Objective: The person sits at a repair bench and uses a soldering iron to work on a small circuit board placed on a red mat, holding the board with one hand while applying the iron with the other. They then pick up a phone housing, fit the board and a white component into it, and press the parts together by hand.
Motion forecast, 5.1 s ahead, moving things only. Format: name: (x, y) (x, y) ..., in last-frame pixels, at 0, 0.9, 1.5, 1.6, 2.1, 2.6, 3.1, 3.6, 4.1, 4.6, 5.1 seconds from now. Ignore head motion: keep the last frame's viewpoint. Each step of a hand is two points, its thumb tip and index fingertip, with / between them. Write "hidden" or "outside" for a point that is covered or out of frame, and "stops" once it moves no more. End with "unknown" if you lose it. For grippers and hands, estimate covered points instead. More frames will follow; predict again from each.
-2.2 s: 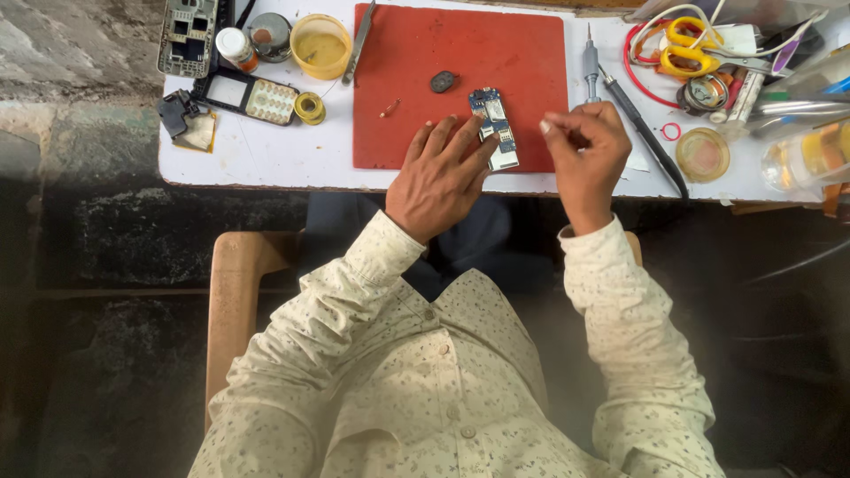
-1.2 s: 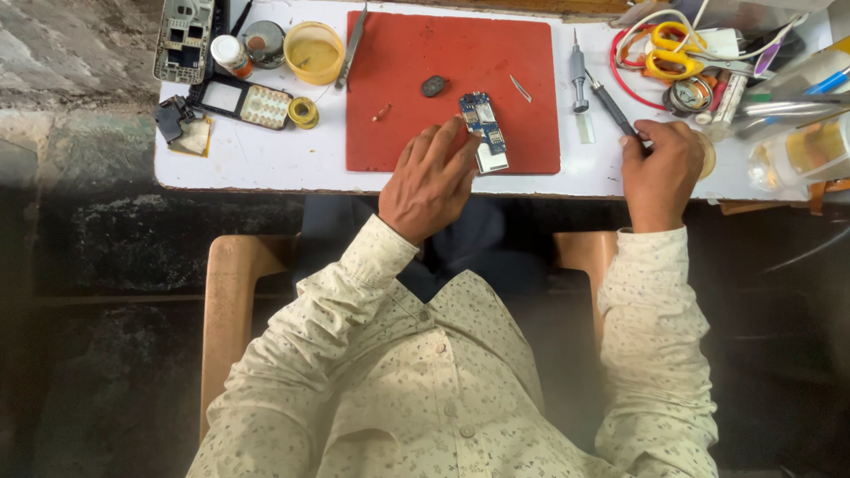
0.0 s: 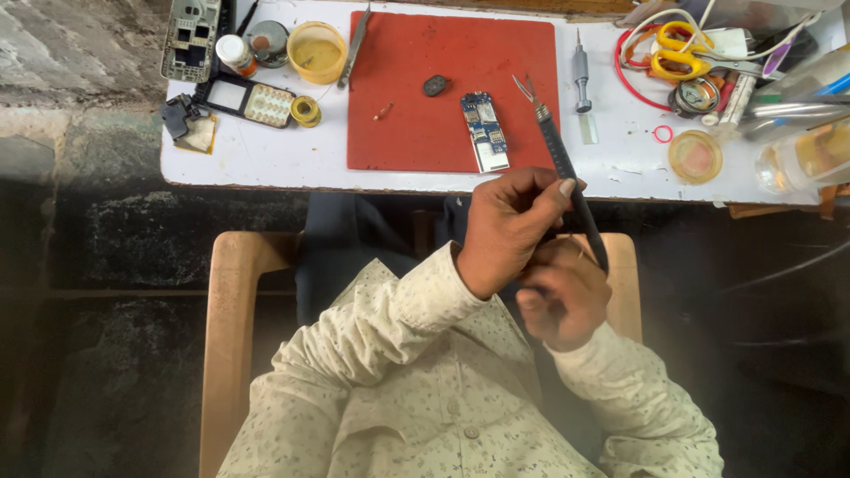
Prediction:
dark grey soldering iron: (566, 173) (677, 193) (660, 193) (664, 200) (614, 214) (607, 214) (596, 219) (617, 200) (594, 206) (584, 204) (576, 206)
small oval phone speaker: (434, 85) (452, 93) (465, 99) (497, 134) (548, 216) (542, 227) (532, 229) (469, 169) (473, 156) stops
left hand: (565, 184)/(574, 193) (469, 110)/(454, 81) (468, 107)/(461, 91) (497, 151)/(494, 127) (541, 232)/(545, 200) (531, 248)/(540, 200) (535, 253)/(531, 208) (479, 179)/(463, 162) (481, 171)/(467, 154) stops
right hand: (516, 291)/(526, 266) (691, 256)/(692, 193) (669, 219)/(669, 200) (656, 217)/(656, 194) (567, 226)/(597, 210) (573, 230)/(598, 210) (565, 229)/(585, 208) (629, 209)/(604, 174) (571, 202)/(578, 179) (559, 196)/(561, 174) (547, 192)/(553, 179)

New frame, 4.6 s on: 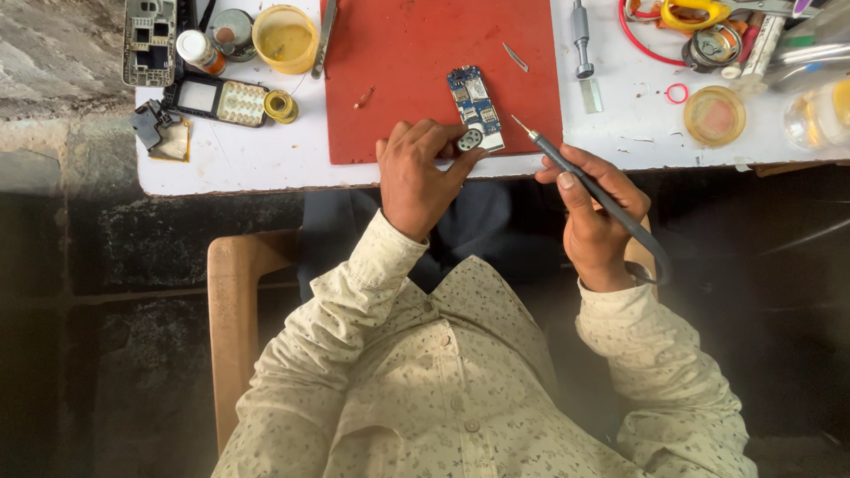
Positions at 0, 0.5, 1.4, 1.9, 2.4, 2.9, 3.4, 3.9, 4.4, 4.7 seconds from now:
dark grey soldering iron: (588, 183) (580, 186) (578, 188) (578, 190) stops
right hand: (562, 174)/(564, 149) (549, 170)/(555, 155) (539, 169)/(544, 155) stops

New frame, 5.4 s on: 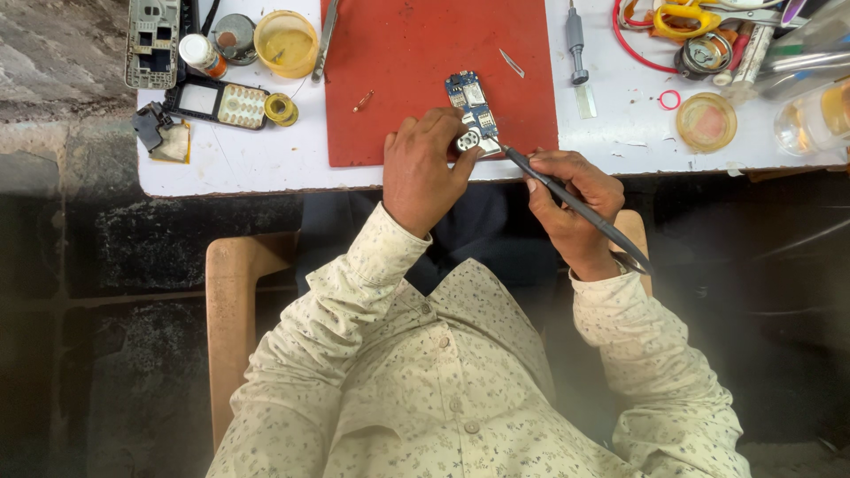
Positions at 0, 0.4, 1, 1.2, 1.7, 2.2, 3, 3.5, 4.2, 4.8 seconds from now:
right hand: (531, 175)/(534, 162) (533, 175)/(536, 162) (531, 177)/(533, 163) (532, 176)/(534, 162) (531, 176)/(533, 162) (536, 174)/(538, 159) (543, 174)/(548, 161) (546, 172)/(552, 159) (535, 176)/(541, 165) (528, 182)/(532, 168)

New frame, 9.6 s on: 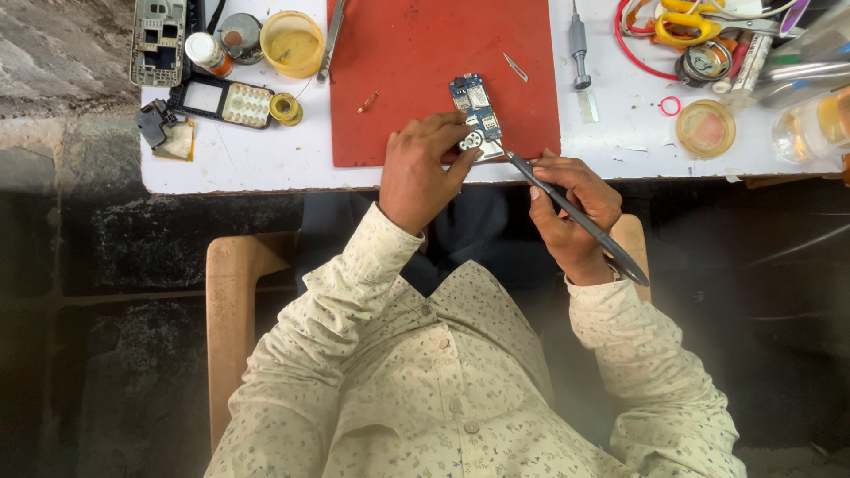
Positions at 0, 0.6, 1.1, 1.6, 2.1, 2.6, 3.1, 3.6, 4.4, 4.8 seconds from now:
dark grey soldering iron: (568, 208) (565, 209) (566, 209) (566, 208) (565, 208) (571, 207) (571, 203) (574, 201) (585, 193) (582, 193)
left hand: (476, 153)/(469, 133) (475, 152)/(468, 133) (474, 152)/(469, 132) (474, 152)/(469, 133) (476, 152)/(469, 132) (475, 153)/(469, 132) (472, 154)/(467, 131) (469, 155)/(464, 133) (478, 136)/(461, 130) (470, 134)/(460, 127)
right hand: (534, 184)/(537, 171) (532, 185)/(534, 173) (533, 184)/(535, 170) (531, 184)/(534, 171) (534, 185)/(535, 173) (538, 184)/(541, 172) (538, 181)/(542, 166) (541, 180)/(543, 166) (547, 172)/(551, 158) (544, 174)/(545, 159)

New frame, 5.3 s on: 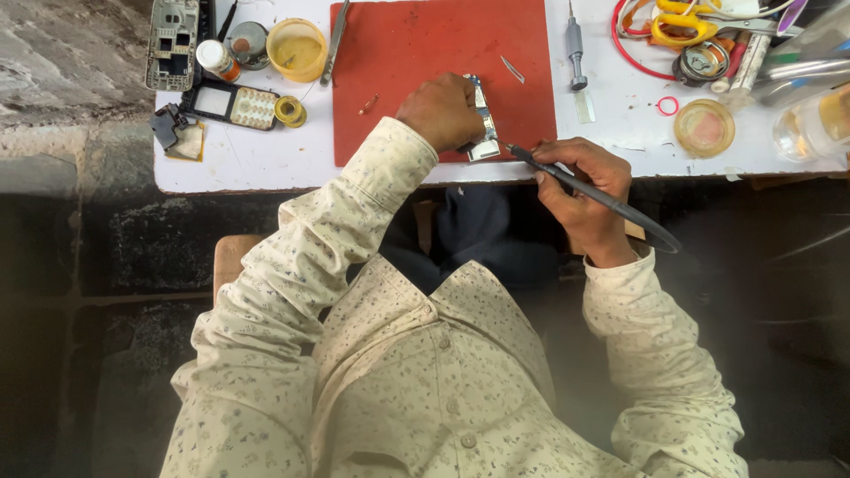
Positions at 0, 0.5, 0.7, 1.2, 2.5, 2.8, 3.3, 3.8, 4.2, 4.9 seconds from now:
dark grey soldering iron: (584, 190) (579, 190) (580, 190) (578, 191) (587, 186) (590, 184) (599, 173) (596, 176) (592, 178) (591, 180)
left hand: (469, 132)/(461, 122) (466, 135)/(459, 123) (469, 133)/(460, 123) (471, 134)/(460, 123) (468, 135)/(461, 124) (471, 134)/(463, 124) (475, 136)/(462, 119) (481, 158)/(461, 128) (479, 150)/(458, 137) (475, 129)/(471, 133)
right hand: (538, 172)/(538, 156) (535, 173)/(533, 157) (537, 174)/(535, 157) (535, 173)/(533, 159) (545, 168)/(543, 153) (548, 167)/(546, 151) (559, 158)/(564, 143) stops

